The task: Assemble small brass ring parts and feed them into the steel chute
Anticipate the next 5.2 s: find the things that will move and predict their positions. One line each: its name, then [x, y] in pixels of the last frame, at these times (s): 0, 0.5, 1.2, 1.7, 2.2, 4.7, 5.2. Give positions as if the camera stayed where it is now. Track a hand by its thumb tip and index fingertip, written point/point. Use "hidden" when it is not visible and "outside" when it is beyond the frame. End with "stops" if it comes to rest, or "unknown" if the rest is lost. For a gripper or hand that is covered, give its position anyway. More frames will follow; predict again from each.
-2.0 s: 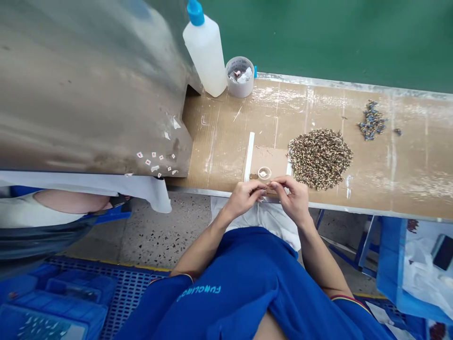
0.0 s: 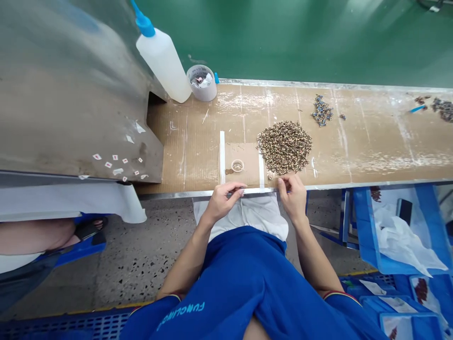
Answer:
small blue-grey part: [243, 190] [246, 196] [246, 197] [249, 200] [243, 192] hidden hidden
small brass ring part: [279, 178] [267, 186] [250, 194] [252, 200] [247, 191] hidden hidden
left hand: [243, 189]/[247, 189] [246, 197]/[254, 192] [247, 196]/[250, 198] [248, 201]/[248, 207] [244, 196]/[246, 194] outside/[16, 108] [123, 219]/[130, 215]
right hand: [280, 178]/[278, 182] [266, 185]/[267, 188] [250, 197]/[252, 197] [250, 203]/[254, 206] [249, 192]/[250, 195] [323, 150]/[322, 153] [322, 151]/[324, 154]

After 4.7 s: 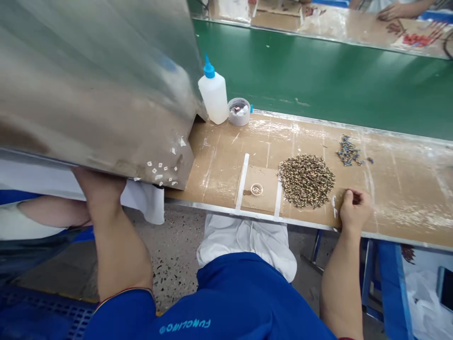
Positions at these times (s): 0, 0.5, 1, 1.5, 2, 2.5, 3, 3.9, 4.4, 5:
thin wooden toothpick: [259, 191] [259, 191] [259, 191] [259, 191] [258, 191] [261, 200] [261, 201] [264, 190] [259, 190] [259, 190]
small blue-grey part: hidden [164, 221] [244, 205] [251, 205] [249, 203] [253, 205] stops
left hand: [93, 123]/[113, 120] [160, 224]/[162, 218] [248, 203]/[246, 204] [253, 205]/[254, 206] [251, 200]/[254, 201] [255, 205]/[256, 204] [254, 204]/[257, 205] [254, 205]/[255, 205] stops
right hand: [348, 190]/[346, 193] [347, 191]/[349, 195] [296, 199]/[293, 198] [260, 193]/[258, 195] [258, 187]/[257, 192] [267, 196]/[262, 200] [262, 197]/[258, 201] [270, 190]/[265, 193] [302, 201]/[298, 202] [300, 204]/[299, 206]

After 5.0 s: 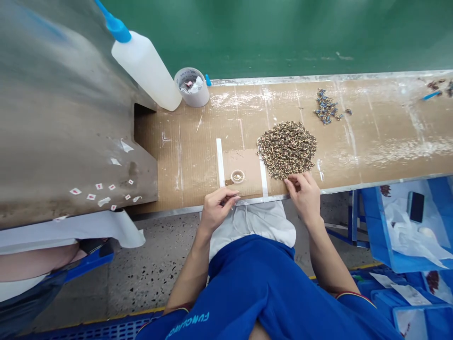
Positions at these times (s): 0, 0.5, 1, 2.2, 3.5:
small brass ring part: [287, 178] [280, 182] [241, 196] [240, 202] [240, 196]
left hand: [239, 196]/[239, 196] [240, 198]/[240, 197] [242, 197]/[242, 199] [243, 201]/[241, 207] [241, 198]/[240, 206]
right hand: [287, 179]/[285, 181] [281, 184]/[279, 184] [241, 196]/[241, 194] [243, 201]/[244, 206] [242, 197]/[245, 201]

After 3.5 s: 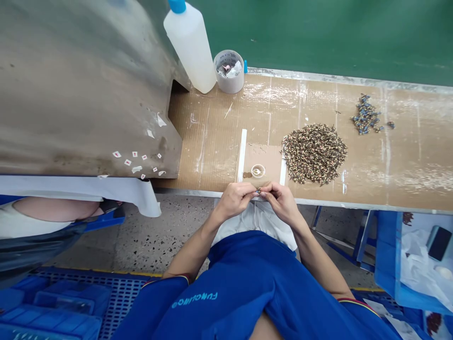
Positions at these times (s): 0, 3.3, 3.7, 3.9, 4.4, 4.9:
small blue-grey part: [256, 192] [379, 144] stops
small brass ring part: [259, 190] [378, 142] stops
small blue-grey part: hidden hidden hidden [99, 185] [208, 192] [251, 188]
right hand: [258, 191]/[259, 196] [357, 170]/[358, 171] [358, 169]/[358, 170] [357, 171]/[358, 170] [359, 172]/[358, 171] [331, 173]/[328, 170]

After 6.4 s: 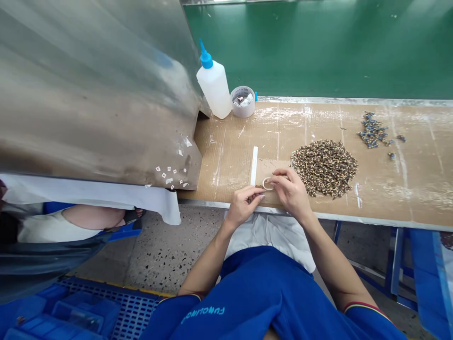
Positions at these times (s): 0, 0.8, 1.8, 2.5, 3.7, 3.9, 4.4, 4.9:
thin wooden toothpick: [269, 183] [279, 192] [275, 194] [274, 194] [278, 189] [277, 190] [275, 183] [272, 184]
right hand: [274, 181]/[266, 184] [291, 187]/[287, 189] [281, 191]/[278, 192] [280, 190]/[276, 192] [290, 185]/[287, 186] [290, 185]/[286, 186] [280, 184]/[275, 185] [316, 193]/[316, 192]

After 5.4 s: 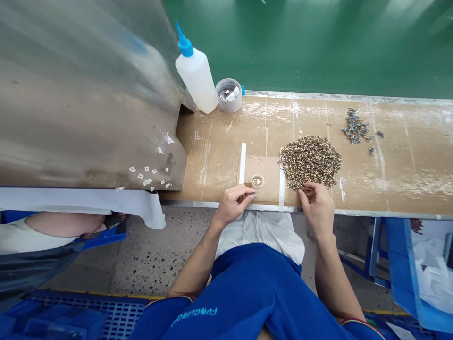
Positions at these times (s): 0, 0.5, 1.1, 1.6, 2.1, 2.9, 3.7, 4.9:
small brass ring part: hidden hidden [295, 192] [271, 195] [261, 195] [258, 198] stops
left hand: [254, 195]/[256, 196] [254, 195]/[256, 195] [254, 195]/[256, 195] [257, 196]/[257, 197] [260, 197]/[255, 203] [258, 200]/[254, 204] [257, 200]/[251, 208] [257, 200]/[254, 205]
right hand: [301, 189]/[302, 188] [309, 190]/[307, 187] [297, 191]/[293, 190] [271, 197]/[269, 196] [261, 196]/[259, 195] [258, 199]/[259, 203] stops

